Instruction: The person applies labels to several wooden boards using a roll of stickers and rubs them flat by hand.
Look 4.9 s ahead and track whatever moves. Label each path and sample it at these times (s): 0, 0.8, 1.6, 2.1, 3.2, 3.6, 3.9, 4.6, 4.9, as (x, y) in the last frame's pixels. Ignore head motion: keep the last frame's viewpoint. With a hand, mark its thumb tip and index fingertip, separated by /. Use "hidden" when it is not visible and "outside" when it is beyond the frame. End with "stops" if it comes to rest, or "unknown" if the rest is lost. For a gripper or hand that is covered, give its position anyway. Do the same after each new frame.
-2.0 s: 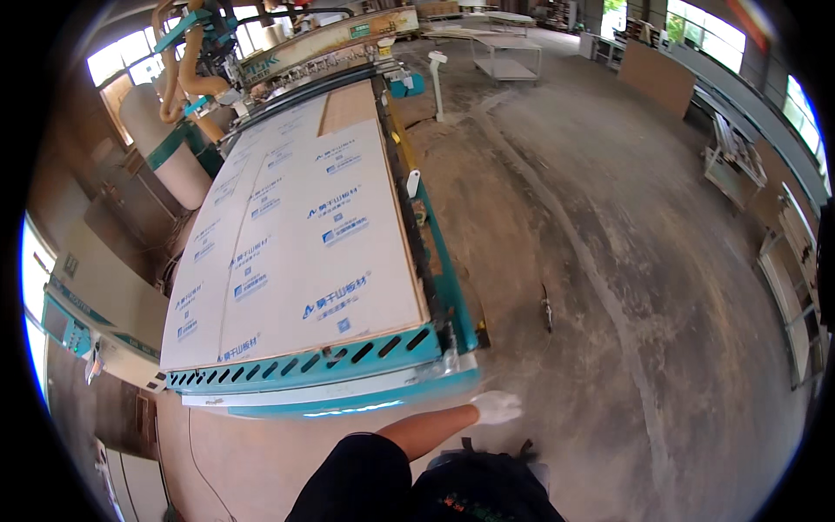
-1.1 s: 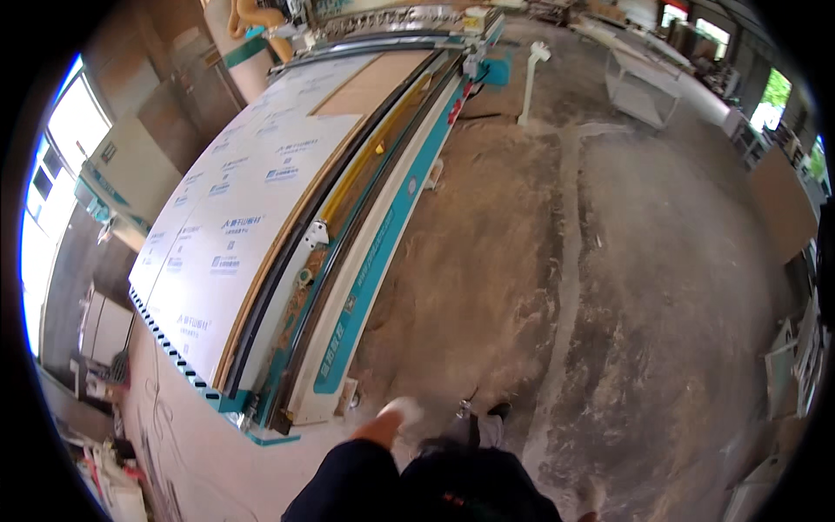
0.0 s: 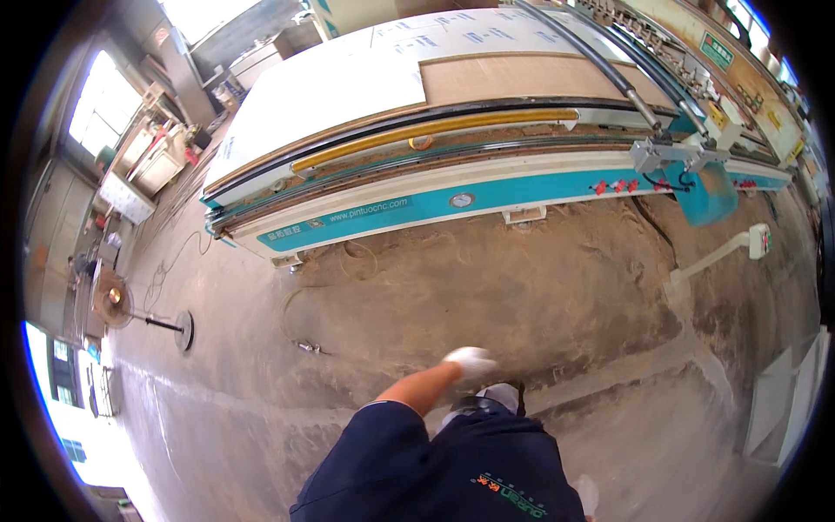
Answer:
narrow gray board with blue lettering: hidden hidden hidden (734, 106) (734, 106) (732, 108) (736, 107) (747, 108) (754, 124)
left hand: (486, 368)/(480, 364) (571, 417)/(557, 418) (776, 281)/(775, 277) (774, 244)/(768, 243) (718, 115)/(709, 109) (710, 110)/(702, 108) (723, 115)/(716, 109) (745, 127)/(740, 117) (744, 130)/(737, 119)
right hand: (587, 477)/(583, 479) (699, 415)/(694, 419) (713, 410)/(710, 414) (766, 324)/(764, 325) (758, 142)/(756, 141) (742, 122)/(740, 121) (742, 120)/(739, 120) (750, 126)/(744, 115) (761, 140)/(757, 132)

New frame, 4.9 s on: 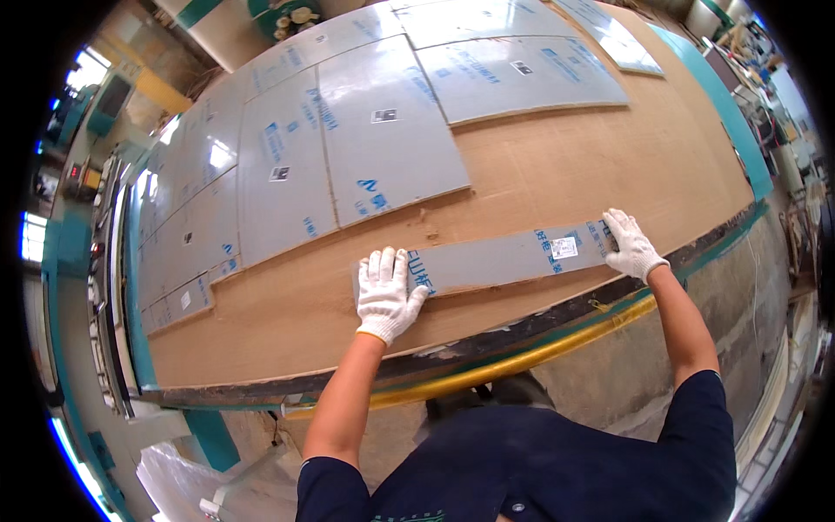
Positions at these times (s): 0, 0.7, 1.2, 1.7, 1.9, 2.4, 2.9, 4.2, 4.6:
narrow gray board with blue lettering: (496, 260) (508, 258) (532, 249) (534, 251) (548, 248) (566, 235) (570, 234) (535, 247) (515, 258)
left hand: (421, 290)/(397, 252) (430, 288)/(406, 246) (482, 286)/(473, 240) (482, 289)/(471, 241) (510, 286)/(499, 234) (564, 282)/(560, 228) (562, 284)/(558, 229) (547, 269)/(531, 227) (450, 280)/(430, 244)
right hand: (605, 253)/(605, 216) (587, 238)/(599, 209) (573, 237)/(597, 207) (598, 221)/(616, 194) (613, 223)/(629, 200) (622, 242)/(627, 209) (601, 240)/(610, 190) (576, 228)/(586, 203) (583, 228)/(592, 203)

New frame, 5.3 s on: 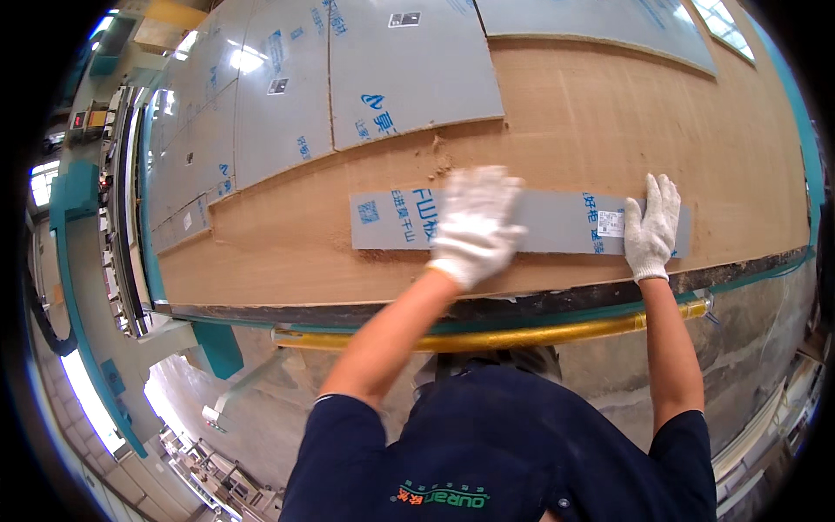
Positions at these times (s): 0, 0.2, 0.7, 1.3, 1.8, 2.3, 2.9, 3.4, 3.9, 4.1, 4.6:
narrow gray board with blue lettering: (538, 222) (535, 219) (531, 215) (514, 220) (518, 216) (520, 215) (510, 222) (506, 220) (513, 219) (512, 216) (521, 220)
left hand: (513, 227)/(508, 179) (623, 232)/(629, 195) (330, 218)/(306, 190) (391, 181)/(393, 159) (477, 183)/(466, 152) (399, 213)/(378, 176) (479, 229)/(452, 170) (373, 144)/(323, 103) (426, 315)/(413, 246) (483, 250)/(463, 189) (430, 248)/(418, 192)
right hand: (631, 201)/(651, 176) (636, 199)/(654, 177) (634, 198)/(649, 176) (463, 232)/(460, 193) (465, 230)/(466, 188) (466, 224)/(460, 190) (473, 222)/(465, 191) (479, 221)/(465, 191) (482, 223)/(471, 192) (472, 222)/(467, 192) (473, 230)/(482, 177)

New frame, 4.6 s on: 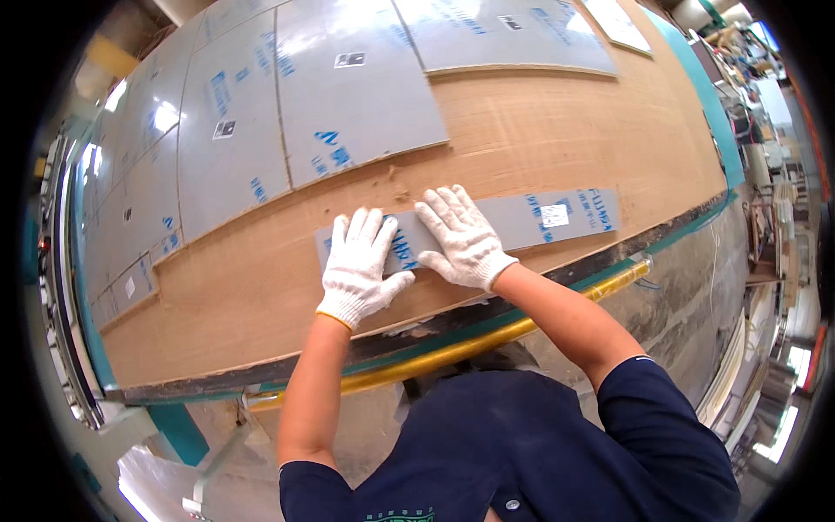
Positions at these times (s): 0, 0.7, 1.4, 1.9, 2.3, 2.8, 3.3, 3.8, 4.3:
narrow gray board with blue lettering: (478, 230) (539, 238) (589, 209) (583, 214) (588, 211) (587, 214) (582, 217) (580, 214) (602, 205)
left hand: (398, 272)/(380, 219) (433, 332)/(407, 268) (518, 218)/(502, 183) (516, 222)/(494, 187) (520, 222)/(498, 186) (511, 225)/(494, 186) (508, 229)/(491, 188) (566, 227)/(556, 182) (620, 224)/(614, 181)
right hand: (434, 248)/(436, 199) (605, 213)/(602, 203) (637, 187)/(641, 164) (576, 220)/(571, 185) (549, 221)/(545, 186) (579, 209)/(586, 170) (590, 205)/(599, 169) (640, 190)/(657, 170) (624, 198)/(623, 171)

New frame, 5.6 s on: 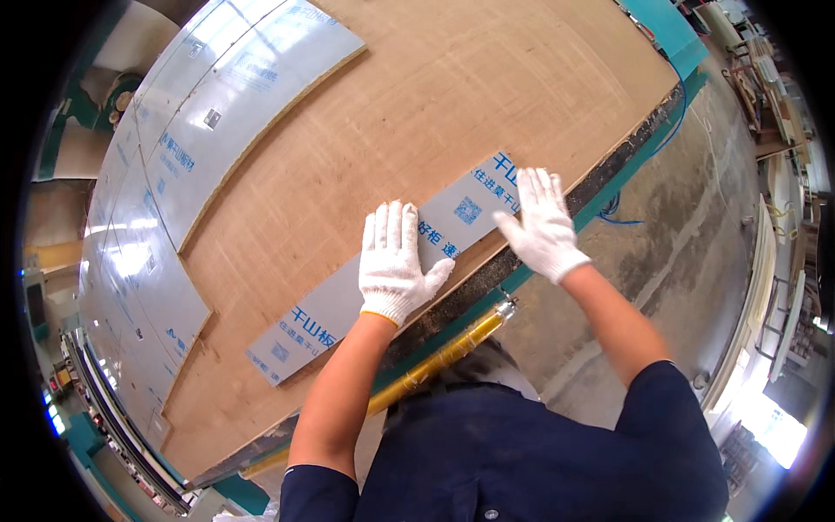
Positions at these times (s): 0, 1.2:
right hand: (501, 213)/(532, 164) (434, 205)/(436, 162)

